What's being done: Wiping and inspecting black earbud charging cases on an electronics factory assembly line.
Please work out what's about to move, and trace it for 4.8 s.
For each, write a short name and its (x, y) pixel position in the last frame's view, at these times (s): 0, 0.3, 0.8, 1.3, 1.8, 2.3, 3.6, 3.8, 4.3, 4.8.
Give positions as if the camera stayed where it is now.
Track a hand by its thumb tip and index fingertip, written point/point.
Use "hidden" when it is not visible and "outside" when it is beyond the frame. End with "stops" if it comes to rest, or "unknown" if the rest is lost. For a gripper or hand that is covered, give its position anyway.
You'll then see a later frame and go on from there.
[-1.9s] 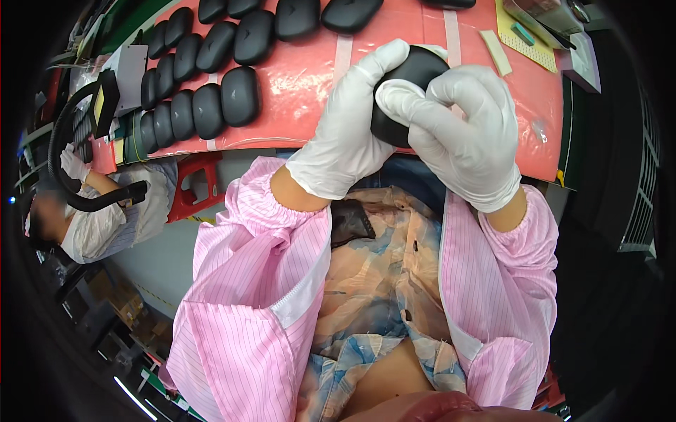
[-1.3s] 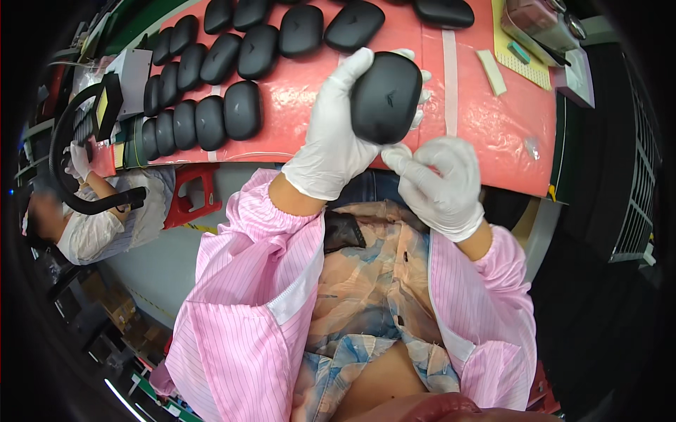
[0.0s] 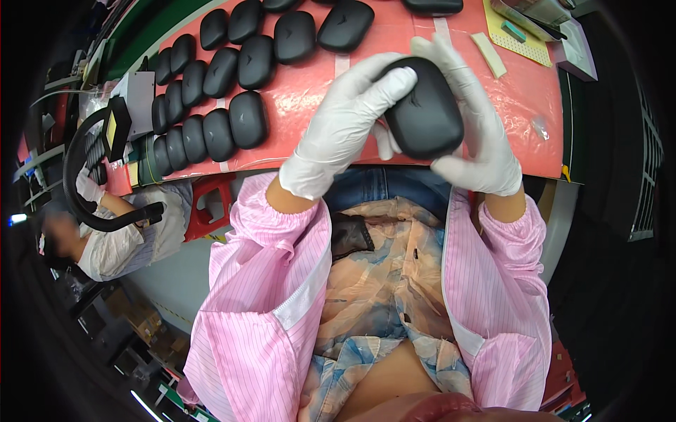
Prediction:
black earbud charging case: (421, 108) (410, 106) (396, 100) (426, 91) (421, 96) (425, 96) (538, 83) (534, 85) (545, 83) (546, 79)
black earbud charging case: hidden hidden hidden hidden hidden hidden outside outside outside (442, 94)
left hand: (401, 67)/(406, 67) (415, 105)/(388, 65) (437, 129)/(376, 53) (395, 98)/(389, 53) (403, 104)/(391, 63) (408, 102)/(399, 63) outside outside outside (440, 121)/(430, 75)
right hand: (429, 163)/(440, 45) (448, 92)/(430, 63) (389, 142)/(427, 71) (414, 144)/(455, 51) (428, 138)/(455, 56) (437, 121)/(450, 64) (551, 86)/(558, 75) (557, 92)/(561, 79) (528, 97)/(556, 62) (459, 134)/(454, 75)

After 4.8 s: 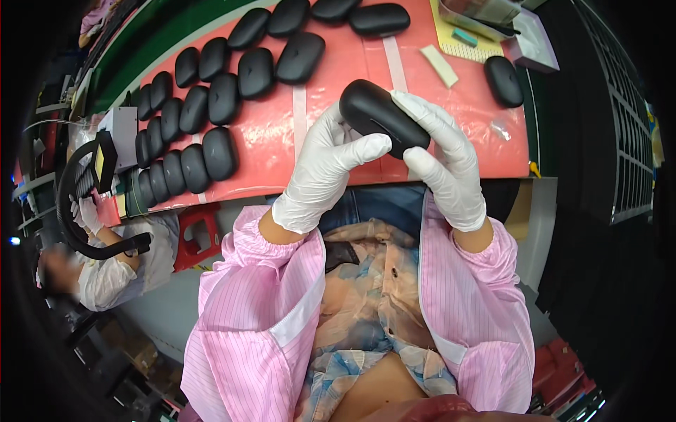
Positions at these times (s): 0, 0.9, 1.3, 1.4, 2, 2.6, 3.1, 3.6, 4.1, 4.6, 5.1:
small white wiping cloth: (390, 118) (390, 118) (390, 118) (381, 114) (368, 123) outside (300, 67) (316, 129) (330, 146) (313, 154) (322, 140)
black earbud charging case: (383, 118) (385, 153) (336, 195) (266, 220) (156, 236) (192, 244) (243, 153) (264, 160) (281, 147) (308, 164) (307, 161)
left hand: (386, 144)/(378, 100) (360, 137)/(386, 117) (233, 172)/(375, 144) (190, 222)/(309, 172) (163, 229)/(164, 231) (153, 250)/(197, 199) (157, 143)/(268, 72) (195, 143)/(286, 77) (188, 126)/(296, 72) (260, 104)/(328, 93) (264, 110)/(331, 90)
right hand: (405, 154)/(399, 97) (524, 145)/(522, 140) (468, 135)/(469, 113) (401, 119)/(407, 98) (388, 125)/(372, 114) outside (370, 70)/(323, 59) (359, 123)/(321, 122) (373, 135)/(339, 136) (352, 153)/(323, 154) (354, 141)/(331, 137)

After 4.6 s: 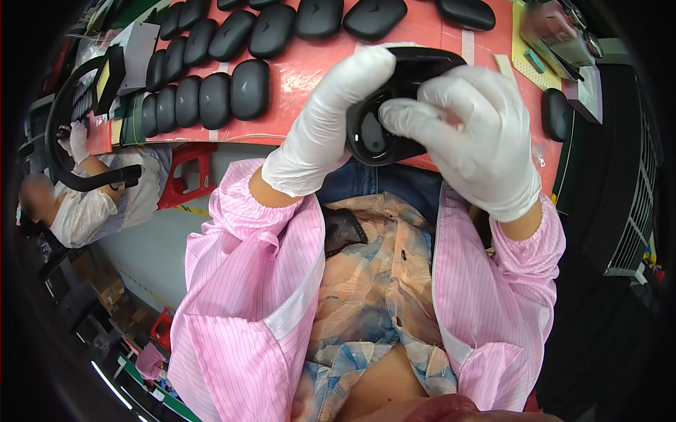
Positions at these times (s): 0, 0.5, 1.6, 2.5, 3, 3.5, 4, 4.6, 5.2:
small white wiping cloth: (393, 115) (404, 104) (474, 110) (430, 107) (481, 93) (455, 90) (456, 88) (401, 153) (387, 137)
black earbud charging case: (389, 124) (387, 121) (400, 126) (411, 106) (429, 114) (419, 104) (418, 106) (406, 98) (401, 80)
left hand: (360, 37)/(423, 57) (371, 45)/(421, 56) (324, 36)/(418, 71) (396, 81)/(422, 87) (429, 102)/(435, 79) (424, 118)/(423, 44) (424, 116)/(418, 33) (362, 47)/(419, 73) (350, 52)/(397, 51)
right hand: (423, 128)/(399, 119) (425, 116)/(409, 104) (480, 111)/(468, 98) (447, 127)/(439, 114) (482, 104)/(473, 84) (446, 114)/(441, 89) (448, 118)/(445, 90) (432, 160)/(406, 145) (410, 145)/(394, 132)

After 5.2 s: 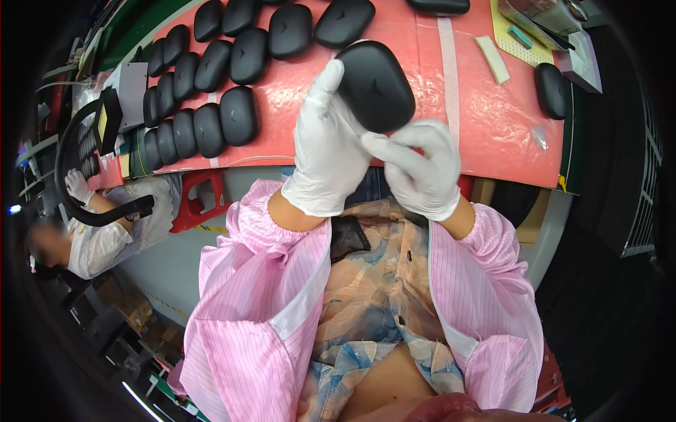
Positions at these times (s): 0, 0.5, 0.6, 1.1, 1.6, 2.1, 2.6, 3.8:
black earbud charging case: (551, 91) (551, 91) (551, 91) (551, 91) (551, 91) (589, 113) (626, 143) hidden
small white wiping cloth: (373, 143) (367, 156) (385, 163) (405, 148) (440, 106) (446, 105) (446, 105) hidden
black earbud charging case: (375, 85) (362, 106) (358, 109) (363, 120) (371, 96) (551, 95) (598, 155) hidden
black earbud charging case: (437, 4) (437, 4) (437, 4) (437, 4) (437, 4) (437, 4) (448, 14) (443, 123)
left hand: (319, 67)/(366, 56) (323, 52)/(394, 64) (320, 52)/(411, 59) (331, 55)/(432, 61) (343, 54)/(374, 52) (438, 13)/outside (455, 41)/outside (453, 156)/(452, 96)
right hand: (399, 148)/(377, 138) (402, 157)/(366, 150) (417, 165)/(387, 156) (432, 152)/(400, 139) (431, 140)/(435, 104) (555, 105)/(558, 94) (595, 178)/(611, 153) (441, 168)/(469, 104)

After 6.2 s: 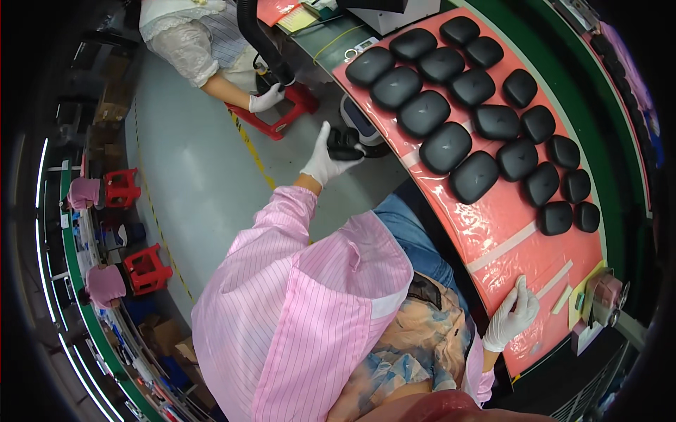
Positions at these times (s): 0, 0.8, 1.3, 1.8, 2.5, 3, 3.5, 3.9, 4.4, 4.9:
small white wiping cloth: (521, 283) (524, 281) (523, 266) (563, 256) (555, 282) (526, 266) (518, 261) (482, 267) (476, 265) (524, 289)
black earbud charging case: (344, 145) (379, 186) (526, 293) (516, 291) (525, 274) (522, 288) (534, 290) (541, 295) (539, 276) (536, 266)
left hand: (322, 118)/(346, 127) (327, 136)/(391, 133) (553, 251)/(544, 235) (538, 213)/(535, 262) (526, 240)/(527, 253) (523, 262)/(523, 271) (512, 281)/(555, 257) (512, 283)/(561, 262) (533, 233)/(539, 248) (552, 208)/(576, 264)
right hand: (516, 290)/(524, 277) (519, 290)/(524, 280) (525, 302)/(529, 291) (560, 282)/(571, 273) (549, 298)/(559, 290) (534, 291)/(543, 278) (522, 292)/(534, 277) (507, 301)/(514, 291) (495, 292)/(499, 280) (524, 305)/(538, 295)

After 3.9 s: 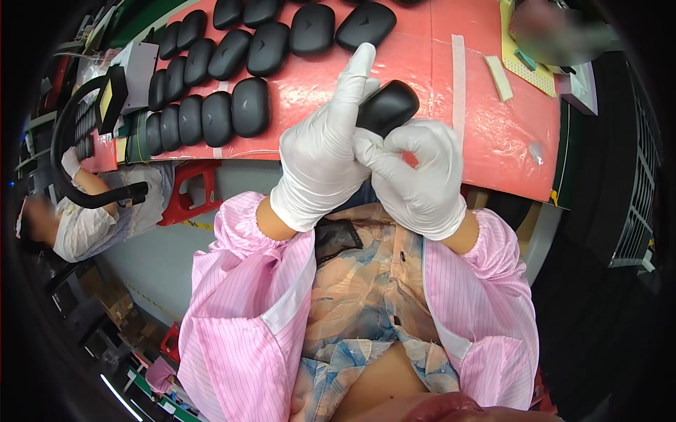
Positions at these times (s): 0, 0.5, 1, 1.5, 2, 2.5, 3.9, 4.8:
small white wiping cloth: (365, 146) (372, 146) (459, 111) (450, 112) (440, 113) (407, 100) (431, 114) hidden
black earbud charging case: (386, 110) (368, 97) (341, 96) (431, 99) (414, 36) (397, 102) (542, 126) (568, 113)
black earbud charging case: outside outside outside outside outside outside outside (455, 71)
left hand: (382, 131)/(368, 54) (325, 74)/(362, 72) (310, 36)/(424, 28) (421, 74)/(422, 63) (372, 13)/(419, 18) (348, 49)/(417, 67) outside (458, 86)/(466, 41)
right hand: (398, 150)/(372, 139) (392, 153)/(362, 144) (461, 127)/(457, 102) (418, 136)/(446, 85) (467, 109)/(483, 83) (435, 113)/(421, 100) (551, 135)/(558, 125) (480, 118)/(516, 63)

